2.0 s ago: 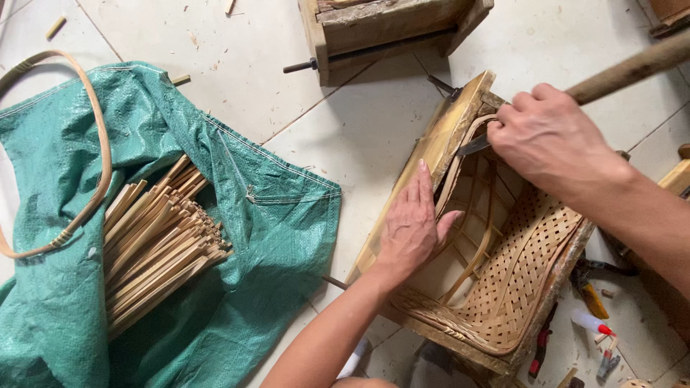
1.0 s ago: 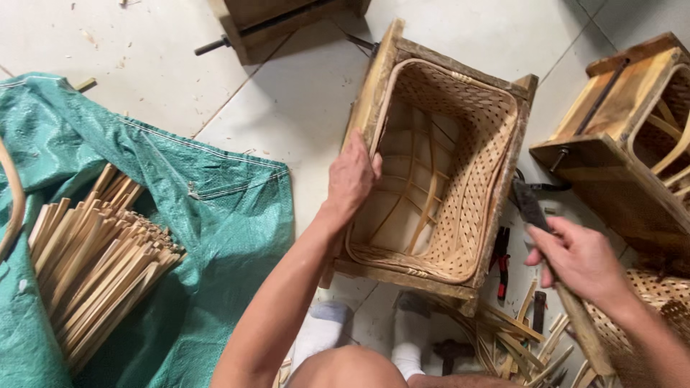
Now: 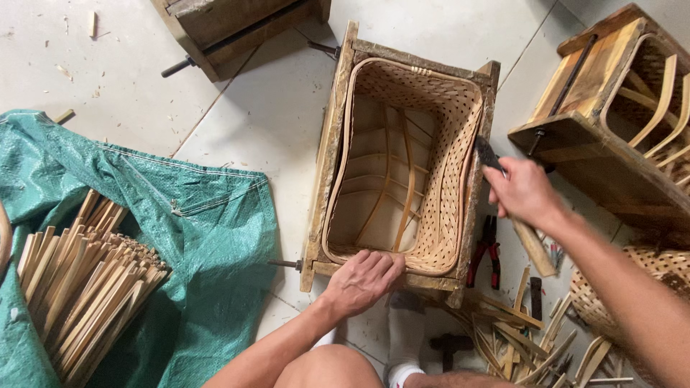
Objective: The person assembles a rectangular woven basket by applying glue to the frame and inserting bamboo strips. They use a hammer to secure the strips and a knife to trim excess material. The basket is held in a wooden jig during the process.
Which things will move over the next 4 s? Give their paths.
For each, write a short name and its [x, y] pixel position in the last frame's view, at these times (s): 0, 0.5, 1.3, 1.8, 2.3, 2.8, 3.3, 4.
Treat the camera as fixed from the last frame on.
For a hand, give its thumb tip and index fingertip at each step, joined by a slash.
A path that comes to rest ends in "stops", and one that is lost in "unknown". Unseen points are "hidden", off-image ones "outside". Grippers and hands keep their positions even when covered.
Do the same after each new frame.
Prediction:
wooden jig holding a woven basket: [401, 170] [402, 169] [409, 162] [409, 166] [406, 165] [396, 158] [392, 164] [375, 171]
knife with long wooden handle: [515, 207] [538, 201] [519, 280] [508, 323] [469, 328] [430, 294] [432, 305] [375, 165]
left hand: [389, 278]/[399, 254] [387, 276]/[405, 251] [395, 280]/[408, 251] [397, 278]/[408, 263] [338, 280]/[344, 248] [334, 276]/[346, 248] [334, 273]/[344, 247] [335, 244]/[286, 211]
right hand: [487, 172]/[489, 184] [503, 170]/[503, 179] [505, 326]/[487, 286] [493, 323]/[476, 287] [452, 334]/[429, 290] [426, 304]/[404, 268] [421, 307]/[400, 269] [358, 187]/[341, 167]

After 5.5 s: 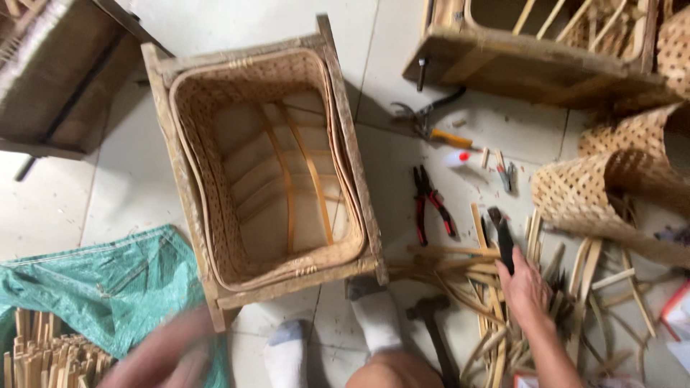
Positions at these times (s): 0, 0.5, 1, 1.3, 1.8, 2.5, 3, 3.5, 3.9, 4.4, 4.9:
wooden jig holding a woven basket: [264, 172] [264, 172] [264, 172] [264, 172] [264, 184] [246, 189] [274, 184] [259, 177] [256, 175] [252, 178] [247, 176]
knife with long wooden handle: [515, 275] [493, 247] [489, 224] [516, 275] [537, 303] hidden hidden hidden hidden hidden hidden
green-handled scissors: hidden hidden hidden [473, 256] [473, 256] [473, 256] [492, 272] [346, 278] [352, 274] stops
left hand: [259, 301]/[230, 273] [293, 262]/[279, 242] [262, 299]/[245, 279] [230, 324]/[206, 301] [276, 310]/[256, 273] [262, 306]/[245, 279] [259, 311]/[243, 287] [245, 311]/[242, 289] stops
right hand: [500, 267]/[518, 251] [480, 246]/[498, 233] [478, 231]/[493, 213] [513, 266]/[520, 260] [468, 294]/[468, 296] [468, 262]/[476, 261] [455, 270]/[474, 256] [328, 301]/[344, 266] [339, 296]/[352, 261] [332, 299]/[349, 268] [335, 295]/[351, 270]

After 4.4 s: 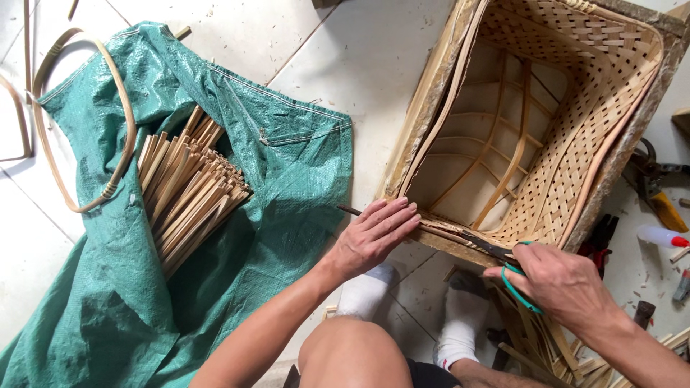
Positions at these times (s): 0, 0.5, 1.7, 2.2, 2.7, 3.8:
wooden jig holding a woven basket: [530, 124] [528, 119] [520, 121] [524, 122] [526, 127] [510, 121]
green-handled scissors: [507, 264] [505, 260] [484, 251] [478, 249] [470, 253] hidden
left hand: [398, 233]/[417, 215] [399, 234]/[416, 214] [396, 236]/[412, 216] [400, 238]/[410, 216] [400, 240]/[406, 214] [438, 96]/[419, 83]
right hand: [486, 275]/[525, 262] [486, 273]/[521, 263] [468, 269]/[498, 251] [457, 262]/[492, 243] [456, 268]/[484, 246] [585, 158]/[606, 150]

